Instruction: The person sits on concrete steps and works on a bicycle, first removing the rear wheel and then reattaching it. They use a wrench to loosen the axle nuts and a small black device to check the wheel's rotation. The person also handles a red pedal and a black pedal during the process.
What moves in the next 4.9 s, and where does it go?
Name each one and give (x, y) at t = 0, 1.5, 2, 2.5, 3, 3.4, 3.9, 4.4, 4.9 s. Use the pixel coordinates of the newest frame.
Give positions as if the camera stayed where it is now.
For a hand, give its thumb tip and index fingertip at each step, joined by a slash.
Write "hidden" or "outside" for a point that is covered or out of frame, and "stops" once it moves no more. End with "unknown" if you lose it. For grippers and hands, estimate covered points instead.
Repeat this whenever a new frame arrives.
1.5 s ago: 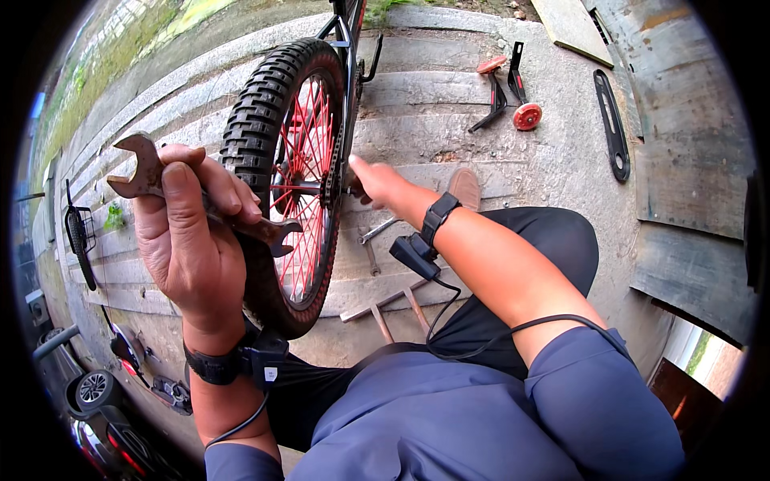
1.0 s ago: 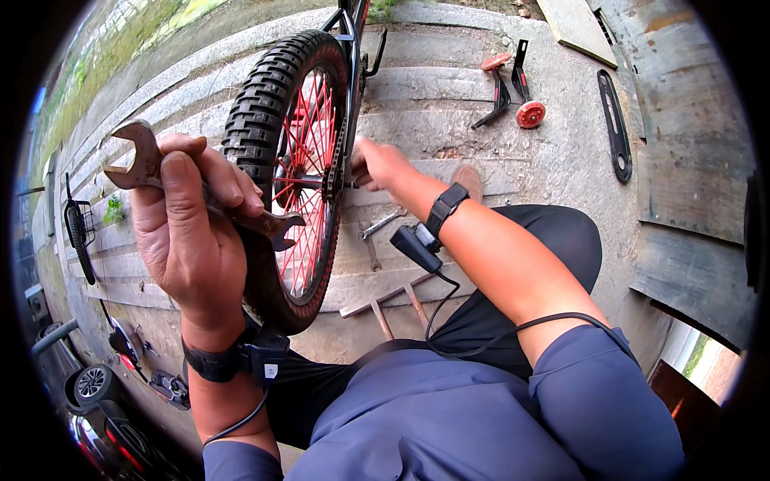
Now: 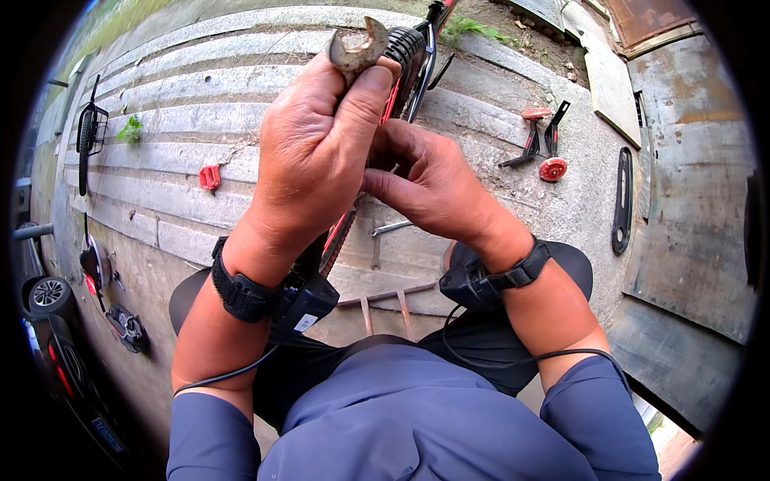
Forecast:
black and red bicycle frame with rear wheel: (407, 78) (343, 131) (348, 117) (355, 110) (408, 125) (423, 153) (417, 162) (408, 160) (395, 158)
large rusty open-end wrench: (357, 66) hidden (412, 242) stops
left hand: (371, 75)/(389, 66) (362, 254)/(321, 168) (342, 207)/(310, 140) (338, 175)/(305, 110) (419, 237)/(386, 138) (470, 293)/(457, 201) (466, 301)/(463, 243) (477, 292)/(460, 233) (455, 267)/(418, 172)
right hand: (357, 181)/(360, 164) (414, 178)/(412, 171) (434, 120)/(437, 120) (407, 82)/(405, 88) (485, 52)/(440, 79) (508, 107)/(486, 110) (523, 125)/(506, 129) (527, 119)/(503, 122) (530, 101)/(505, 94)

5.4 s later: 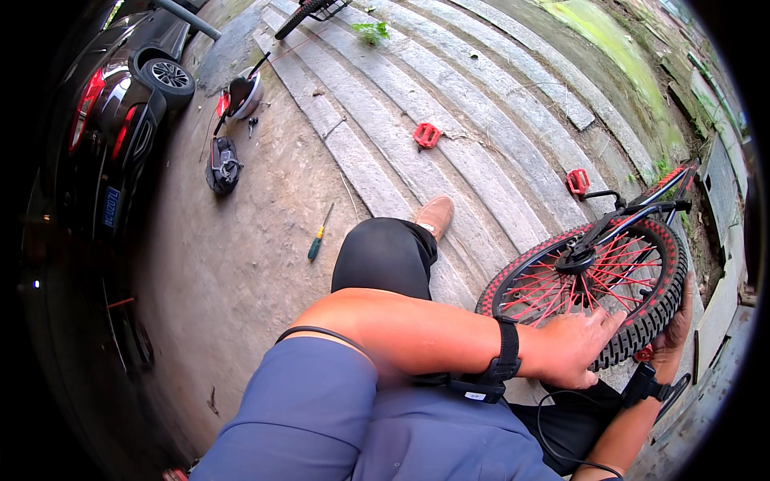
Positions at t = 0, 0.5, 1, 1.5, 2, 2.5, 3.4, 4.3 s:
black and red bicycle frame with rear wheel: (602, 265) (595, 271) (630, 294) (635, 270) (631, 255) (630, 240) (607, 271) (609, 251)
left hand: (585, 377)/(616, 309) (604, 377)/(625, 302) (569, 361)/(623, 300) (585, 302)/(623, 224) (594, 260)/(621, 181) (575, 235)/(615, 173) (503, 309)/(562, 256) (506, 286)/(525, 237)
right hand: (687, 275)/(668, 273) (689, 281)/(672, 272) (689, 293)/(662, 274) (725, 317)/(712, 300) (724, 326)/(714, 306) (722, 318)/(710, 302) (676, 268)/(663, 258) (650, 240)/(643, 241)

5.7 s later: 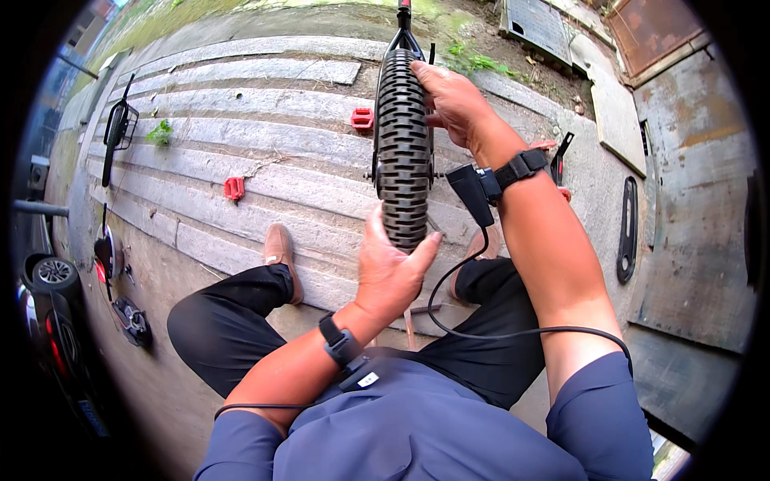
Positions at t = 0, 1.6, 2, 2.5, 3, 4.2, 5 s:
black and red bicycle frame with rear wheel: (403, 132) (398, 145) (414, 168) (435, 173) (442, 172) (464, 121) (418, 182)
left hand: (433, 236)/(395, 206) (471, 275)/(444, 224) (450, 313)/(447, 272) (404, 216)/(378, 208) (419, 199)/(422, 207) (415, 126)/(430, 147) (408, 214)/(425, 227)
right hand: (416, 62)/(400, 74) (414, 138)/(421, 104) (451, 221)/(473, 151) (485, 239)/(499, 186) (476, 180)/(482, 167) (526, 286)/(559, 203) (447, 348)/(473, 274)

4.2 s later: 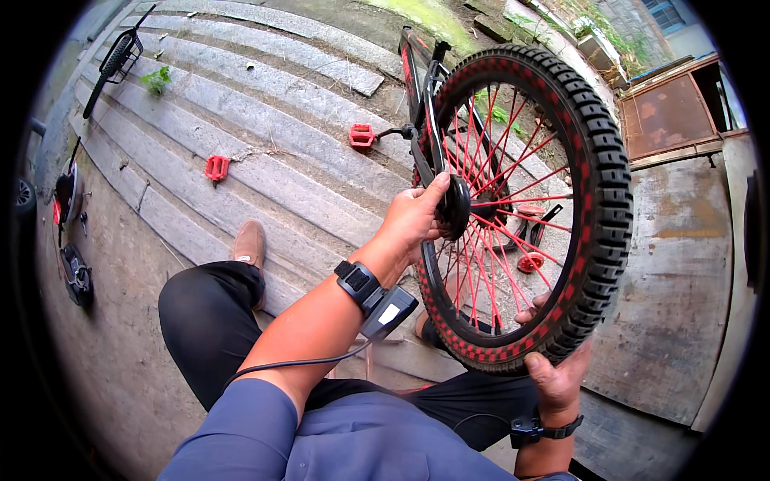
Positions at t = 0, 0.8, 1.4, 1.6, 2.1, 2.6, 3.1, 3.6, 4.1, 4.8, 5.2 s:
black and red bicycle frame with rear wheel: (499, 192) (423, 226) (456, 232) (454, 232) (457, 238) (477, 230) (501, 207) (477, 206) (460, 210) (480, 205) (499, 191)
left hand: (443, 175)/(445, 197) (397, 251)/(409, 266) (415, 247)/(418, 257) (416, 249)/(409, 253) (427, 248)/(426, 245) (434, 252)/(424, 243) (427, 261)/(417, 251) (417, 264)/(409, 252) (418, 263)/(412, 254) (420, 265)/(416, 257) (412, 266)/(409, 260)
right hand: (527, 361)/(562, 291) (427, 394)/(463, 331) (482, 377)/(503, 320) (493, 371)/(521, 316) (500, 346)/(533, 303) (543, 268)/(557, 222) (577, 229)/(579, 193) (526, 271)/(537, 226) (489, 295)/(506, 249) (526, 252)/(542, 215) (564, 197)/(579, 173)

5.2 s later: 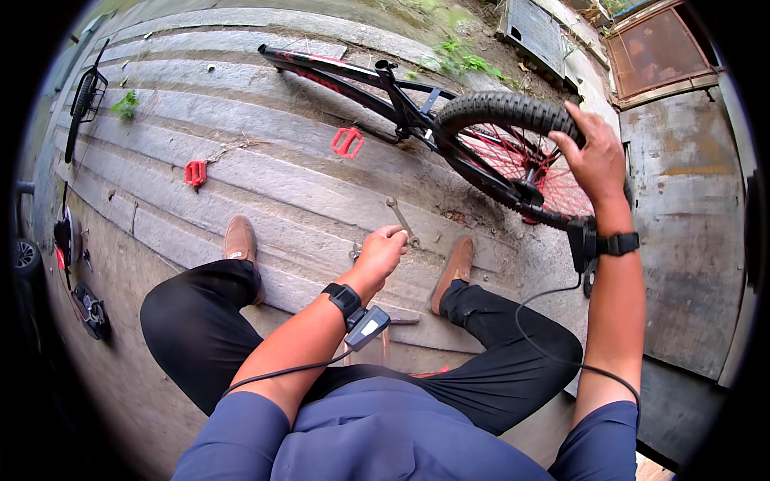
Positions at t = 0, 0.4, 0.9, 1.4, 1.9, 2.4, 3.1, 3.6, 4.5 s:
black and red bicycle frame with rear wheel: (481, 138) (488, 120) (488, 118) (485, 119) (487, 118) (480, 109) (483, 114) (469, 122) (441, 166)
left hand: (403, 234)/(401, 228) (399, 235)/(396, 231) (376, 209)/(364, 202) (353, 150)/(332, 122) (358, 147)/(332, 116) (344, 140)/(319, 116) (334, 146)/(310, 119) (350, 146)/(322, 114) (368, 259)/(354, 204)
right hand: (555, 135)/(568, 106) (567, 86)/(579, 64) (567, 83)/(578, 58) (574, 107)/(585, 74) (582, 102)/(584, 70) (571, 78)/(584, 57) (569, 95)/(582, 66) (562, 111)/(579, 79) (513, 217)/(531, 179)

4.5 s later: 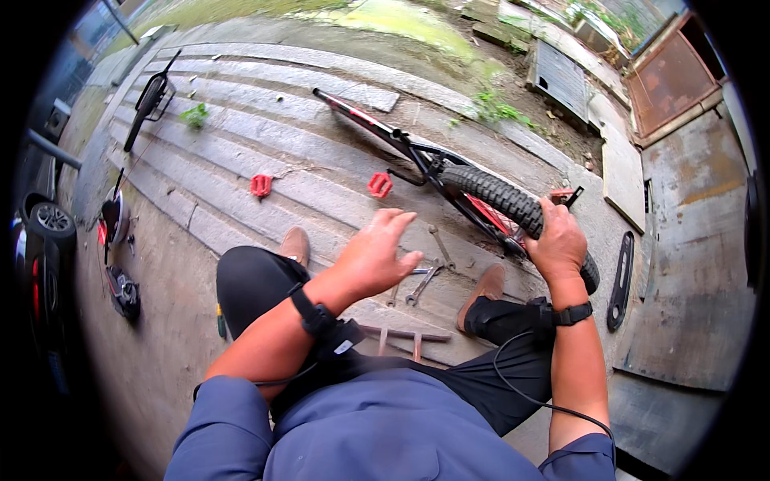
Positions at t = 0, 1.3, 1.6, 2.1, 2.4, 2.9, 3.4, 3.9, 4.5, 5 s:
black and red bicycle frame with rear wheel: (475, 192) (465, 198) (469, 198) (464, 196) (468, 197) (483, 192) (488, 184) (482, 157) outside outside
small stool with metal legs: (401, 344) (401, 344) (401, 344) (401, 344) (401, 344) (401, 344) (395, 362) (263, 416) (176, 380) (158, 350)
left hand: (418, 253)/(411, 211) (351, 301)/(343, 271) (248, 307)/(244, 290) (259, 333)/(256, 322) (257, 315)/(254, 306) (324, 384)/(326, 381) (340, 416)/(340, 413) outside/(288, 477) (182, 467)/(191, 454) (165, 455)/(173, 429)
right hand: (531, 234)/(544, 202) (534, 224)/(546, 195) (538, 222)/(549, 192) (540, 224)/(551, 195) (535, 226)/(545, 195) (588, 227)/(588, 196) (594, 210)/(588, 184) (605, 161)/(596, 138) outside unknown

